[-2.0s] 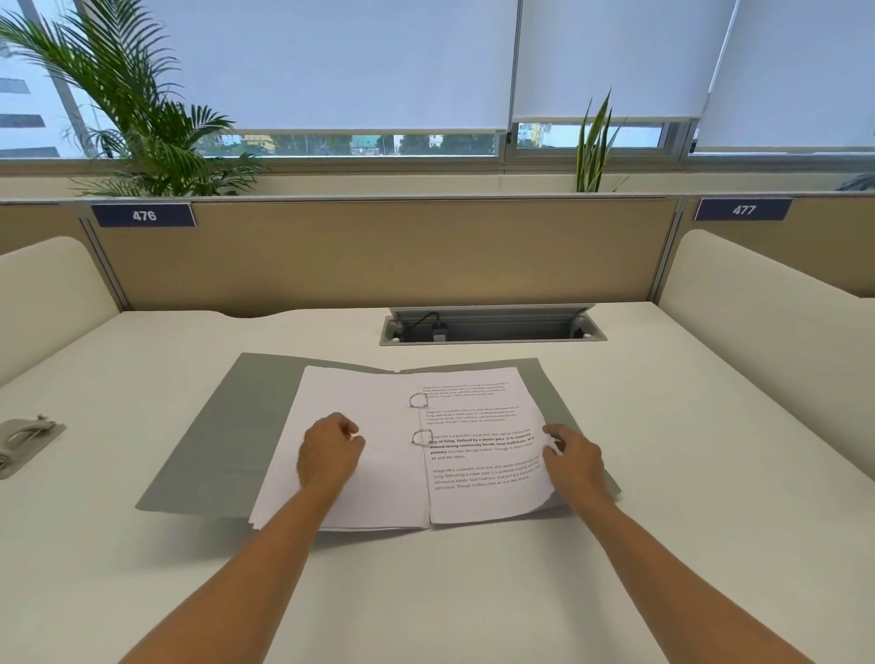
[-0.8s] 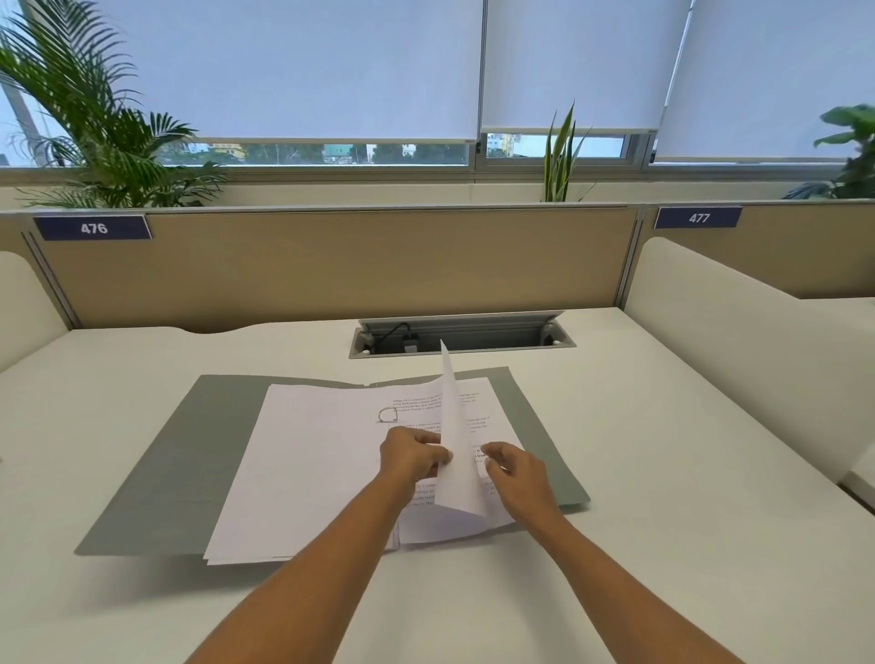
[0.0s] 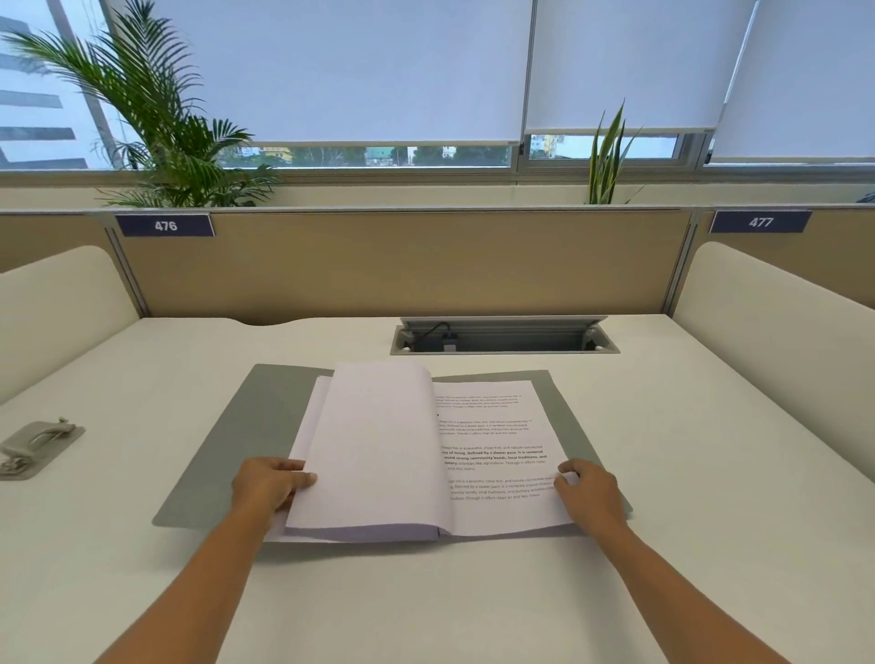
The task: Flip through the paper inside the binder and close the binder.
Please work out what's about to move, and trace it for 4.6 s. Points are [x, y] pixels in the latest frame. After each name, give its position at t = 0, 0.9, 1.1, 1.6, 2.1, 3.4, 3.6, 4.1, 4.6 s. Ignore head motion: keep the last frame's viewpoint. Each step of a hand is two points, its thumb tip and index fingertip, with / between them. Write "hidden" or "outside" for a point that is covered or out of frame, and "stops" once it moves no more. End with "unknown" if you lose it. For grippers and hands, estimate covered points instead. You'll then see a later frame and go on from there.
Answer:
left hand: [315, 483]/[302, 471] [323, 461]/[321, 451] [380, 463]/[368, 438] [392, 486]/[375, 454] [364, 483]/[346, 456] [269, 510]/[270, 480] stops
right hand: [561, 474]/[561, 466] [553, 470]/[553, 460] [519, 470]/[529, 452] [503, 488]/[523, 456] [507, 482]/[517, 463] [295, 531]/[321, 513] [278, 537]/[315, 511] [275, 531]/[309, 513] [260, 534]/[300, 517]

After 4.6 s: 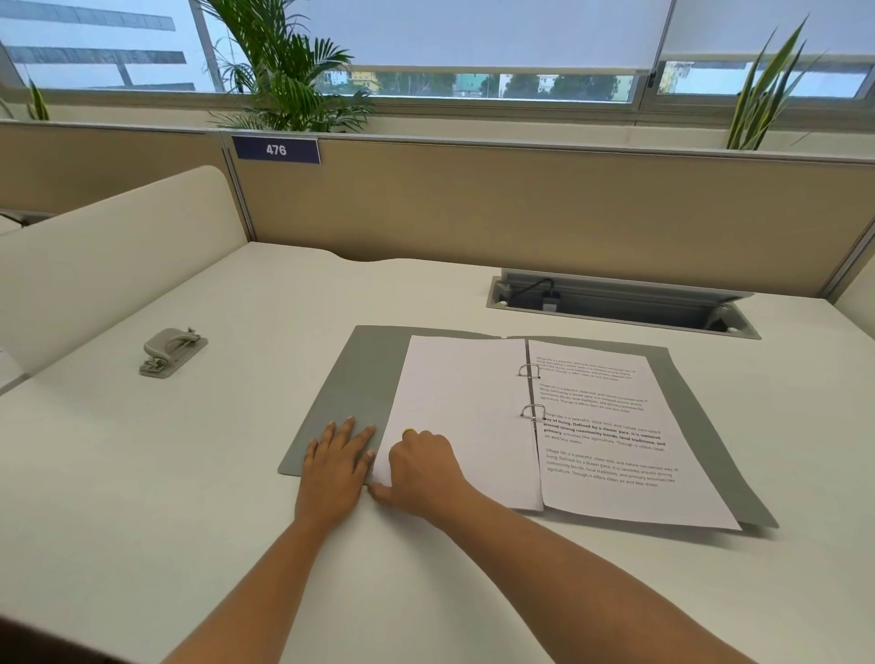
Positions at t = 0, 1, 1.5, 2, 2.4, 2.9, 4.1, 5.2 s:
white printed pages: [462, 418] [462, 413] [460, 415] [498, 406] [505, 406] [579, 410] [576, 431] [553, 401]
left hand: [369, 447]/[369, 418] [374, 452]/[378, 424] [378, 436]/[381, 426] [429, 414]/[426, 405] [400, 374]/[414, 393] [407, 419]/[396, 410] [399, 424]/[387, 409] [424, 426]/[404, 402]
right hand: [366, 471]/[401, 460] [417, 427]/[421, 442] [477, 419]/[478, 405] [519, 393]/[559, 415] [544, 402]/[541, 410] [668, 407]/[668, 409] [625, 449]/[640, 438] [609, 407]/[606, 390]

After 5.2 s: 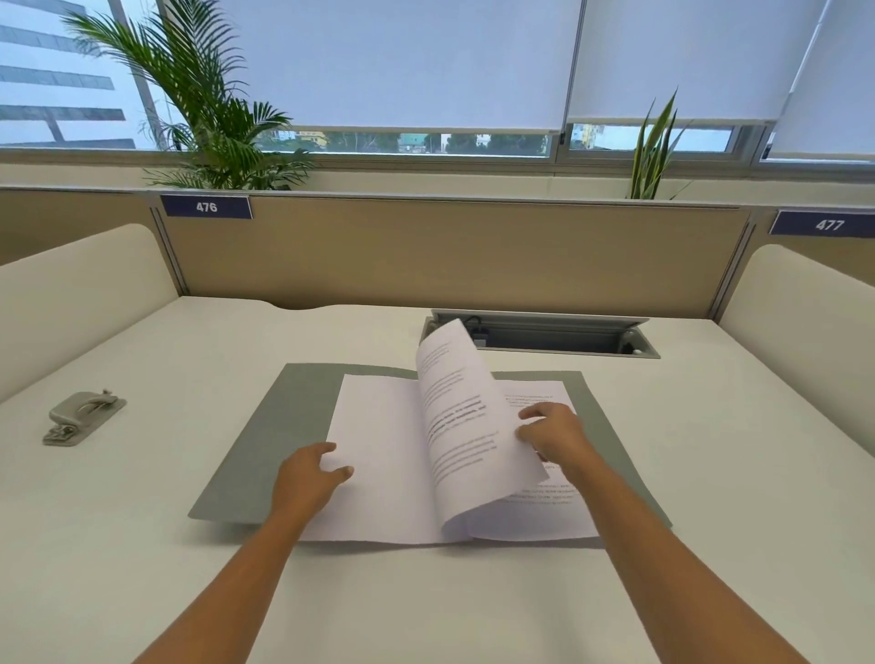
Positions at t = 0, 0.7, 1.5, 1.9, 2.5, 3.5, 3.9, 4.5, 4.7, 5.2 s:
white printed pages: [476, 431] [532, 454] [522, 455] [470, 455] [448, 453] [534, 456] stops
left hand: [350, 468]/[332, 446] [365, 490]/[317, 453] [352, 497]/[309, 473] [342, 426]/[342, 447] [408, 399]/[428, 426] [446, 449]/[435, 444] [473, 484]/[452, 446] [476, 494]/[450, 456] [443, 477]/[425, 457] [302, 484]/[265, 469]
right hand: [521, 431]/[519, 416] [621, 479]/[618, 463] [563, 475]/[567, 470] [545, 465]/[553, 455] [428, 423]/[452, 413] [610, 477]/[619, 461] [594, 470]/[597, 456] [551, 489]/[556, 457] [556, 490]/[557, 456] [549, 490]/[555, 456]

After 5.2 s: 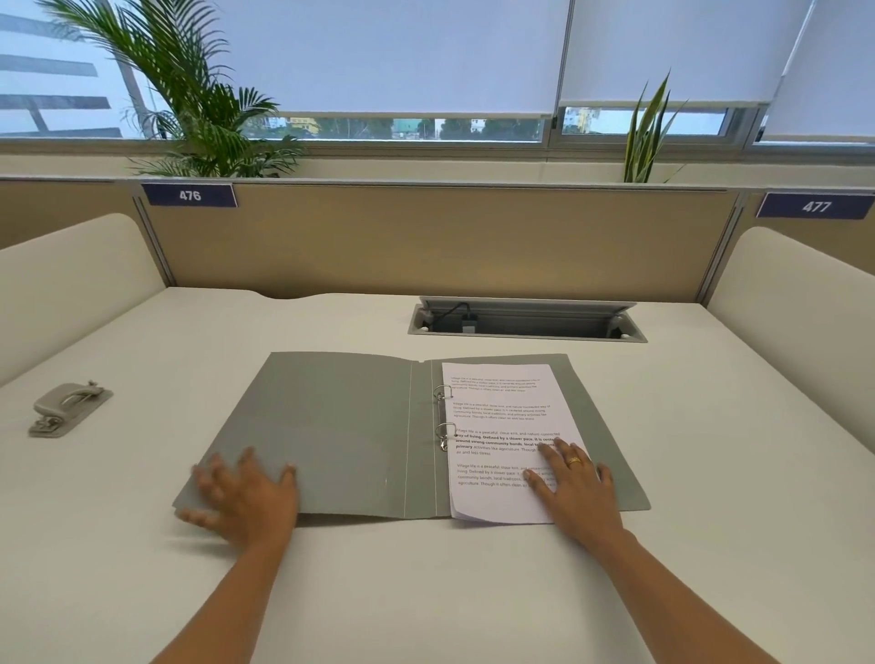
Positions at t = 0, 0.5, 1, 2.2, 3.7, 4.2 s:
grey ring binder: [418, 433] [416, 430] [448, 419] [523, 421] [355, 330] [331, 326]
left hand: [288, 470]/[251, 457] [243, 454]/[173, 459] [369, 324]/[356, 300] [499, 468]/[477, 424] [310, 362]/[276, 346] [286, 354]/[270, 335]
right hand: [531, 472]/[540, 439] [529, 468]/[542, 440] [534, 416]/[538, 436] [598, 468]/[630, 470] [430, 366]/[432, 359] [383, 358]/[393, 352]

